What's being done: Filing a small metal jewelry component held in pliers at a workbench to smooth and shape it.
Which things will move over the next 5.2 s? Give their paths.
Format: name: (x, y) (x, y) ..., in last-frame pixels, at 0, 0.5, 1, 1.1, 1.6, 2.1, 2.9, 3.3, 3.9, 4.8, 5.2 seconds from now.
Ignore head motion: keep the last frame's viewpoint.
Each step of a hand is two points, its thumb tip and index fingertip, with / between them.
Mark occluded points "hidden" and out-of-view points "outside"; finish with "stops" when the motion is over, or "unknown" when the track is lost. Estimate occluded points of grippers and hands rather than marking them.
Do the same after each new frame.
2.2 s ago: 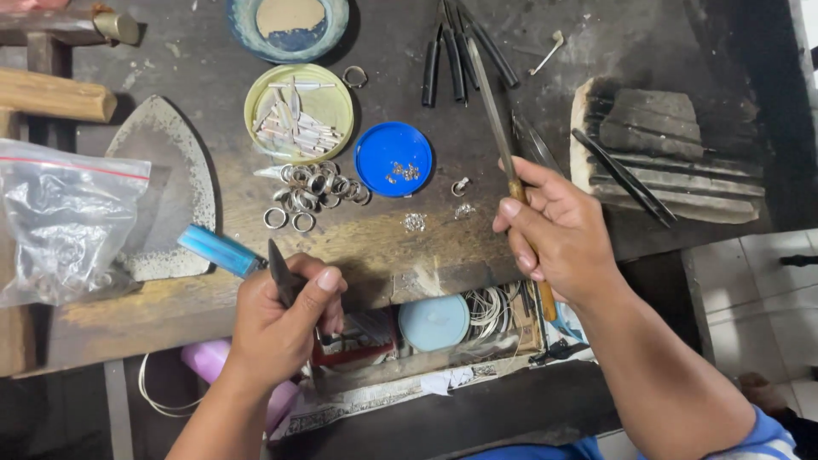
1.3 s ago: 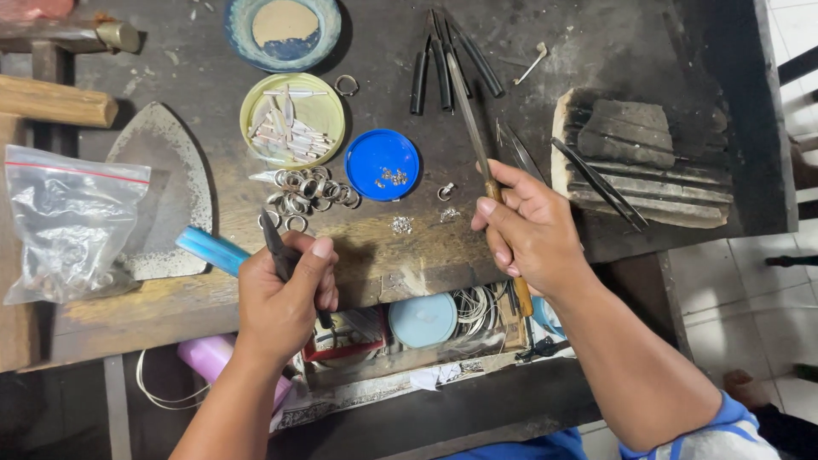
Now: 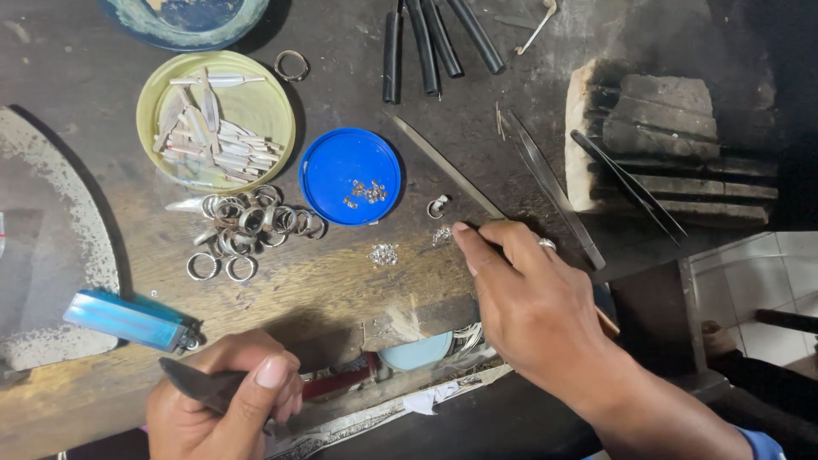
needle-nose pliers: (217, 392) (214, 390) (216, 387) (217, 387) (217, 392) outside (318, 442) (319, 444) (320, 424) (374, 406) (385, 394)
tiny metal jewelry component: hidden hidden hidden hidden hidden hidden hidden hidden (472, 271) (451, 326) (416, 354)
left hand: (281, 357)/(290, 385) (277, 358)/(287, 390) (281, 358)/(291, 391) (282, 358)/(291, 389) (280, 361)/(290, 393) (334, 429)/(333, 455) (380, 425)/(361, 455) (377, 427)/(359, 444) (378, 407)/(359, 428) (407, 399)/(395, 404) (405, 395)/(389, 394)
right hand: (487, 264)/(461, 231) (486, 260)/(456, 240) (477, 262)/(459, 246) (475, 263)/(454, 251) (452, 255)/(446, 255) (501, 248)/(487, 273) (500, 250)/(474, 239) (469, 261)/(432, 241) (498, 263)/(477, 260) (455, 325)/(453, 338) (425, 349)/(424, 360)

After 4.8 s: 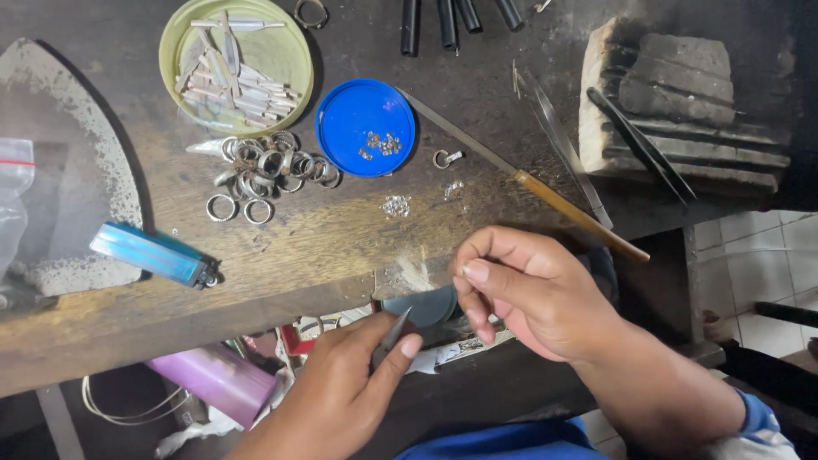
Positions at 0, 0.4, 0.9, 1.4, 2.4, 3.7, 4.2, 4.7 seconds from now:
metal file with wooden handle: (523, 178) (523, 178) (523, 178) (523, 178) (523, 178) (551, 189) (476, 292) (474, 296)
tiny metal jewelry component: (463, 271) (427, 299) (425, 303) (427, 305) (423, 315) (427, 306) (431, 322) (433, 325)
left hand: (416, 342)/(404, 349) (413, 341)/(396, 343) (410, 340)/(388, 346) (412, 345)/(389, 360) (419, 354)/(397, 370) (414, 342)/(387, 365) (423, 354)/(393, 377) (427, 360)/(394, 377)
right hand: (466, 268)/(464, 283) (435, 293)/(433, 305) (429, 301)/(431, 316) (438, 307)/(425, 306) (427, 327)/(421, 317) (555, 200)/(555, 186) (435, 335)/(429, 316) (432, 336)/(431, 325)

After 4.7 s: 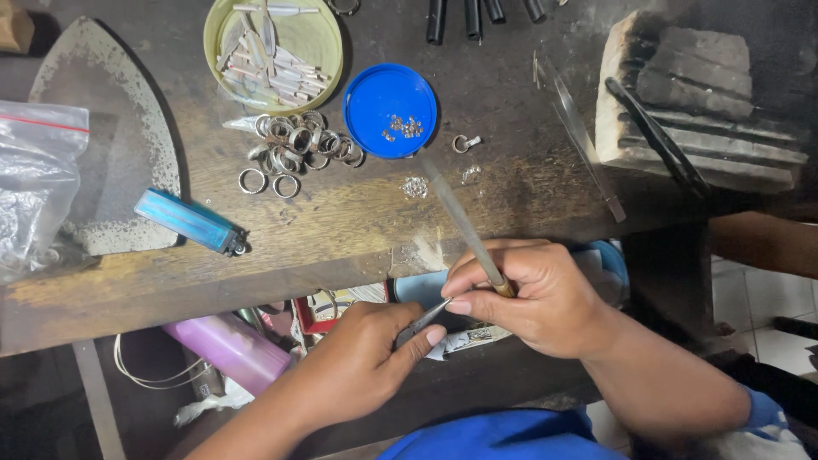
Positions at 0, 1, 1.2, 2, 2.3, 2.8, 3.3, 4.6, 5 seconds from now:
metal file with wooden handle: (492, 271) (525, 288) (536, 331) (510, 349) (488, 332) (490, 336) (487, 332) (492, 337) (503, 265)
needle-nose pliers: (409, 332) (408, 316) (409, 313) (428, 302) (429, 302) (431, 304) (432, 302) (430, 301) (424, 320)
tiny metal jewelry component: (451, 298) (434, 277) (434, 273) (447, 262) (446, 262) (447, 262) (448, 261) (447, 260) (457, 288)
left hand: (443, 331)/(411, 348) (435, 314)/(419, 338) (436, 308)/(412, 338) (453, 297)/(437, 333) (453, 297)/(442, 329) (453, 297)/(442, 328) (453, 296)/(442, 327) (452, 295)/(435, 329) (450, 316)/(428, 339)
right hand: (451, 305)/(450, 295) (537, 316)/(512, 256) (547, 342)/(520, 297) (521, 362)/(498, 327) (499, 346)/(478, 308) (499, 350)/(481, 314) (494, 347)/(478, 308) (500, 353)/(483, 314) (503, 302)/(499, 250)

